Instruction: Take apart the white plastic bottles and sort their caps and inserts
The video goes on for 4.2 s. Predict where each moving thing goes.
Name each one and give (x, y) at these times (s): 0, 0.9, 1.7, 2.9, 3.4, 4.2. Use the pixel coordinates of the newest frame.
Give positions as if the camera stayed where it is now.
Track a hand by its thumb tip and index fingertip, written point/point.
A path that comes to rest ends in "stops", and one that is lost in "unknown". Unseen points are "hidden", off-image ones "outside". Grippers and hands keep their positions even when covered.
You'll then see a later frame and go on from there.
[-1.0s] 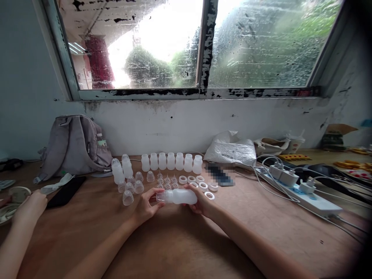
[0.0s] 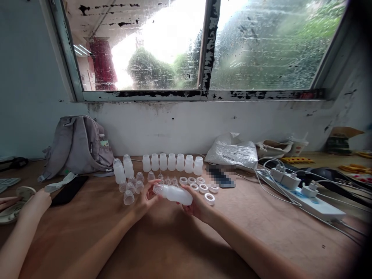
white bottle with teat: (178, 195) (140, 160) (139, 163) stops
clear dome cap: (159, 189) (137, 150) (137, 155) stops
white screw ring: (194, 186) (194, 186) (194, 186) (171, 191) (171, 196) (177, 193)
clear silicone teat: (161, 187) (161, 187) (161, 187) (162, 187) (168, 194) (175, 191)
left hand: (161, 193)/(160, 181) (140, 151)/(140, 147) (156, 169)/(155, 162) (162, 186)/(166, 183) (171, 196)/(172, 196) (175, 195)/(178, 191)
right hand: (183, 184)/(178, 193) (183, 192)/(184, 189) (184, 192)/(183, 190) (175, 199)/(174, 187) (172, 205)/(169, 192) (180, 193)/(180, 190)

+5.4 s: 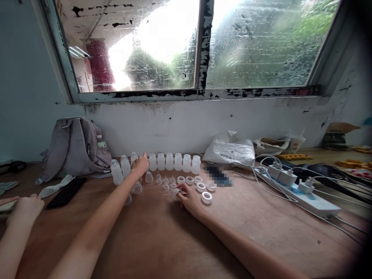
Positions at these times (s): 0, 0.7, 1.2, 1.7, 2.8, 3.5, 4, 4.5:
white plastic bottle: (145, 163) (159, 192) (169, 195) (164, 200) (163, 204) hidden hidden hidden
white screw ring: (176, 194) (179, 190) (178, 183) (175, 189) (177, 196) (176, 195) (176, 196) (181, 200)
clear silicone teat: (174, 192) (179, 189) (180, 181) (178, 186) (182, 193) (180, 192) (181, 192) (185, 196)
left hand: (148, 161)/(147, 156) (158, 185)/(158, 180) (170, 204)/(170, 186) (163, 197)/(173, 198) (161, 196)/(172, 206) unknown
right hand: (178, 193)/(177, 191) (179, 192)/(181, 183) (183, 182)/(181, 177) (181, 186)/(178, 181) (181, 185)/(185, 196) (181, 187)/(184, 194) (181, 185)/(190, 197) (181, 185)/(187, 194)

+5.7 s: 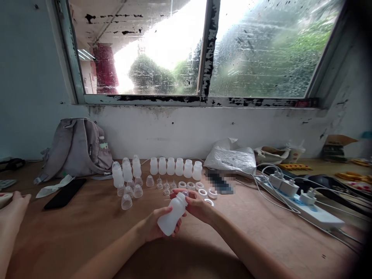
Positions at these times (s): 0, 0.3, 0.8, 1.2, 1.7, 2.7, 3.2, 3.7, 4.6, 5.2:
white plastic bottle: (171, 216) (171, 213) (172, 197) (179, 189) (185, 184) (183, 197) (184, 204) (180, 199) (145, 166) (145, 168)
white screw ring: (181, 199) (180, 196) (170, 184) (171, 177) (175, 175) (169, 201) (169, 207) (167, 197) hidden hidden
clear silicone teat: hidden hidden (169, 178) (168, 172) (170, 172) (163, 202) hidden hidden hidden hidden
clear dome cap: (150, 181) (150, 181) (150, 181) (150, 180) (156, 180) (161, 202) (162, 208) (160, 198) (144, 156) (144, 156)
left hand: (171, 205)/(184, 216) (171, 204)/(182, 216) (169, 200)/(167, 186) (159, 194)/(160, 182) (158, 184)/(155, 177) (166, 207)/(166, 196) (169, 216)/(166, 202) (166, 202)/(163, 189) (148, 157)/(144, 155) (150, 158)/(149, 153)
right hand: (186, 197)/(174, 190) (186, 198)/(174, 192) (174, 208)/(170, 193) (179, 195)/(181, 188) (190, 184)/(189, 181) (189, 190)/(186, 190) (191, 197)/(188, 194) (188, 195)/(185, 193) (177, 203)/(175, 196) (176, 204)/(174, 197)

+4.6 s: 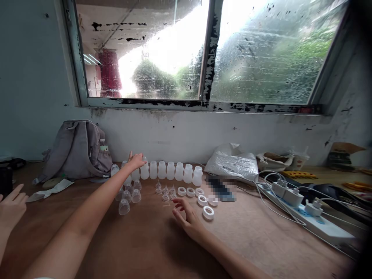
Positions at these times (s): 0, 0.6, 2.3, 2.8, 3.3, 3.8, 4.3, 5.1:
white plastic bottle: (153, 170) (153, 170) (153, 170) (153, 170) (153, 170) (153, 170) (154, 170) (163, 203)
white screw ring: (181, 191) (181, 191) (168, 209) (165, 211) (172, 208) (175, 210) (180, 207) (183, 201)
clear silicone teat: (166, 197) (166, 197) (167, 208) (165, 209) (171, 206) (174, 209) (178, 205) (182, 199)
right hand: (176, 210)/(173, 202) (175, 212)/(172, 204) (170, 214)/(169, 200) (169, 218)/(166, 207) (176, 209)/(175, 207) (177, 210)/(177, 206) (182, 207)/(177, 202) (180, 203)/(177, 194)

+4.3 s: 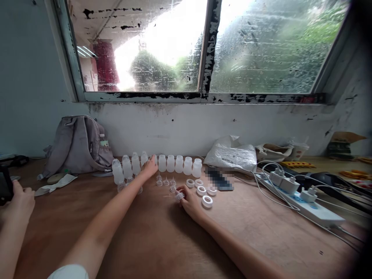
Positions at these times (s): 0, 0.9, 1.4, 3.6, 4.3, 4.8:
white plastic bottle: (154, 164) (163, 194) (169, 199) hidden hidden (170, 209)
white screw ring: (180, 197) (182, 191) (178, 188) (174, 195) (174, 199) (182, 209)
clear silicone teat: (178, 195) (181, 189) (180, 186) (179, 192) (180, 196) hidden
left hand: (157, 165)/(156, 157) (163, 191)/(162, 181) (172, 205)/(171, 193) unknown
right hand: (181, 197)/(177, 192) (179, 193)/(177, 185) (183, 186)/(178, 180) (180, 196)/(176, 190) (181, 191)/(184, 199) (179, 195)/(177, 198)

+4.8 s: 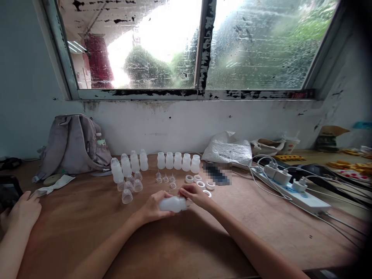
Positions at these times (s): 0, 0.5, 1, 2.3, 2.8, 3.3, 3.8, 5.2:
white plastic bottle: (171, 205) (167, 197) (167, 192) (173, 191) (173, 191) (174, 193) (175, 202) (176, 196)
white screw ring: (183, 204) (177, 191) (174, 184) (173, 181) (163, 185) (161, 188) (160, 196) (163, 194)
clear silicone teat: hidden hidden hidden (173, 175) (158, 183) hidden hidden hidden
clear dome cap: (138, 185) (138, 185) (138, 185) hidden hidden (154, 188) (154, 194) (156, 192)
left hand: (174, 210)/(173, 200) (169, 201)/(169, 195) (165, 199)/(167, 185) (151, 188)/(153, 180) unknown
right hand: (180, 190)/(177, 194) (178, 196)/(174, 187) (178, 187)/(179, 178) (173, 201)/(173, 187) (176, 197)/(174, 187) (179, 198)/(175, 187) (179, 209)/(174, 194) (182, 199)/(178, 191)

